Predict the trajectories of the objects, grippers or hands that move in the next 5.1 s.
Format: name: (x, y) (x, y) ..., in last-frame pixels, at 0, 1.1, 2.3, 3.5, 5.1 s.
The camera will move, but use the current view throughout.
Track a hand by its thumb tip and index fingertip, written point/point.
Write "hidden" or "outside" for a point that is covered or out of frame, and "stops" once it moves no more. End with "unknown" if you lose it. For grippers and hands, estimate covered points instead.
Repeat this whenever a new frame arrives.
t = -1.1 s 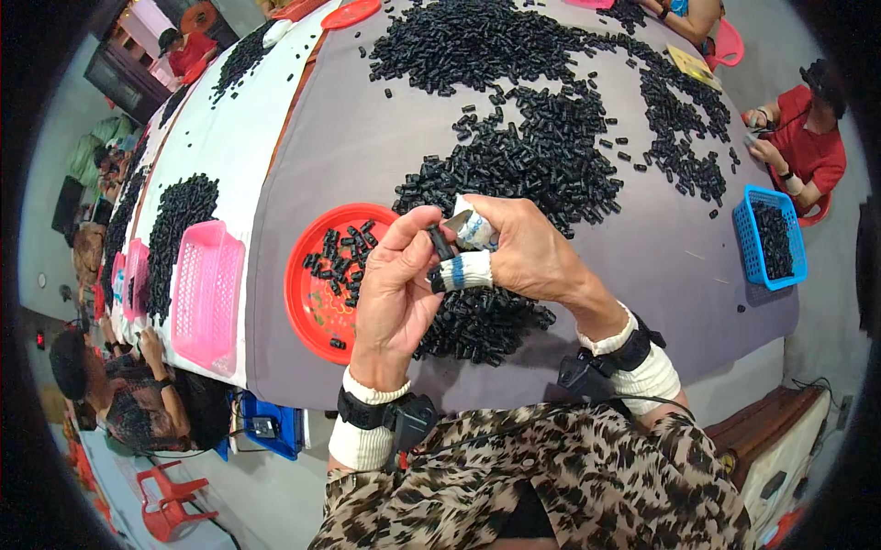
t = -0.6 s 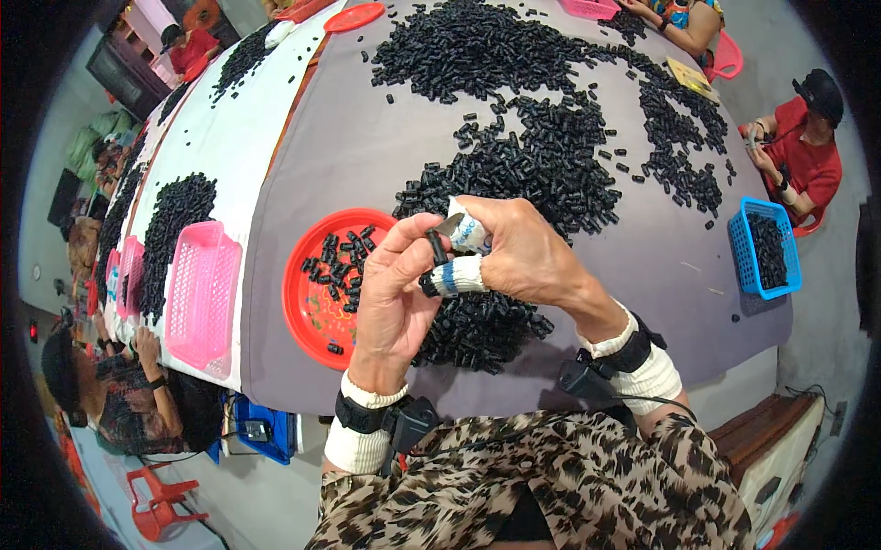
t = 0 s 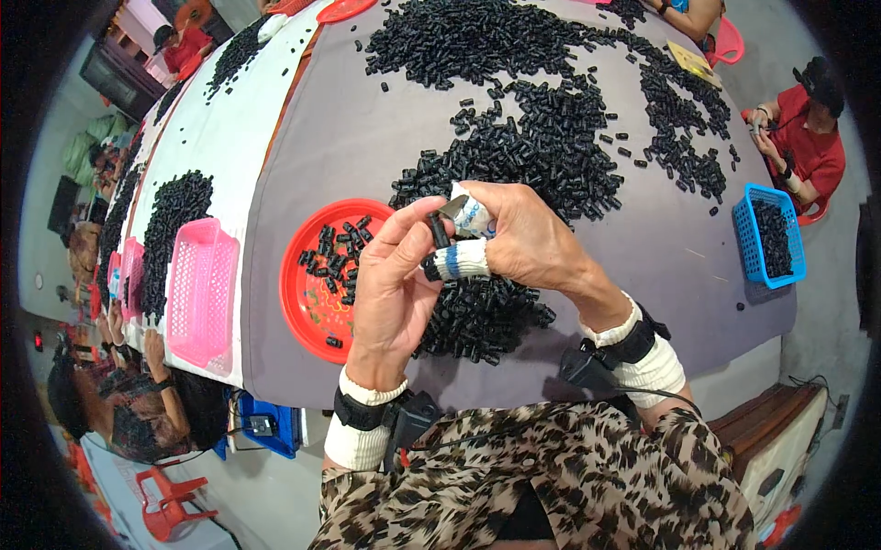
small knife with cloth-wrapped handle: (461, 210) (452, 225) (461, 231) (469, 226) (461, 240)
small black plastic cylinder: (438, 230) (441, 245) (450, 250) (450, 247) (433, 252)
left hand: (416, 223)/(432, 197) (418, 236)/(431, 206) (428, 243)/(440, 214) (437, 232)/(446, 213) (413, 232)/(430, 219)
right hand: (437, 262)/(455, 234) (441, 274)/(466, 244) (447, 282)/(464, 246) (450, 274)/(468, 245) (450, 271)/(469, 246)

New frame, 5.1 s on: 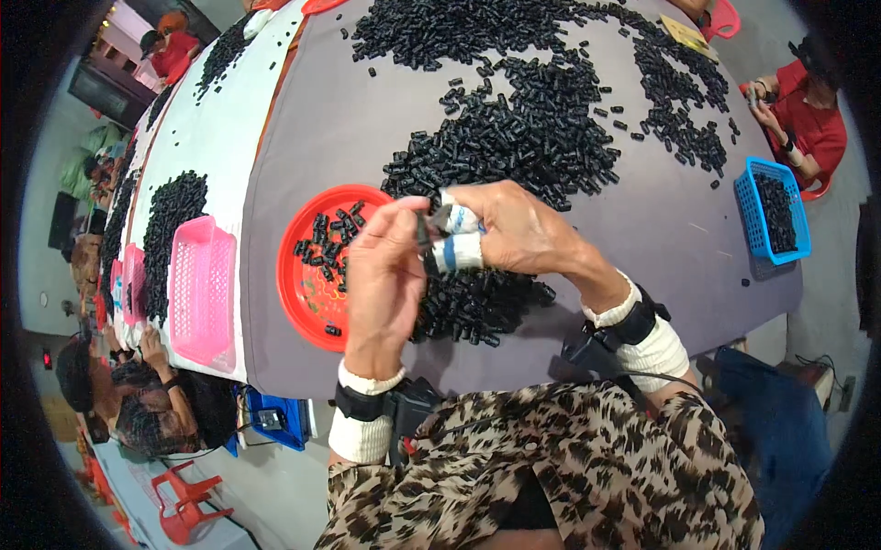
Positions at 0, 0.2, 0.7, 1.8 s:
small knife with cloth-wrapped handle: (450, 217) (475, 171) (518, 181) (455, 192)
left hand: (400, 212)/(417, 198) (331, 233)/(337, 223) (492, 283)/(485, 264) (400, 219)/(412, 187)
right hand: (440, 250)/(459, 224) (468, 201)/(482, 195) (508, 212)/(518, 210) (436, 241)/(447, 218)

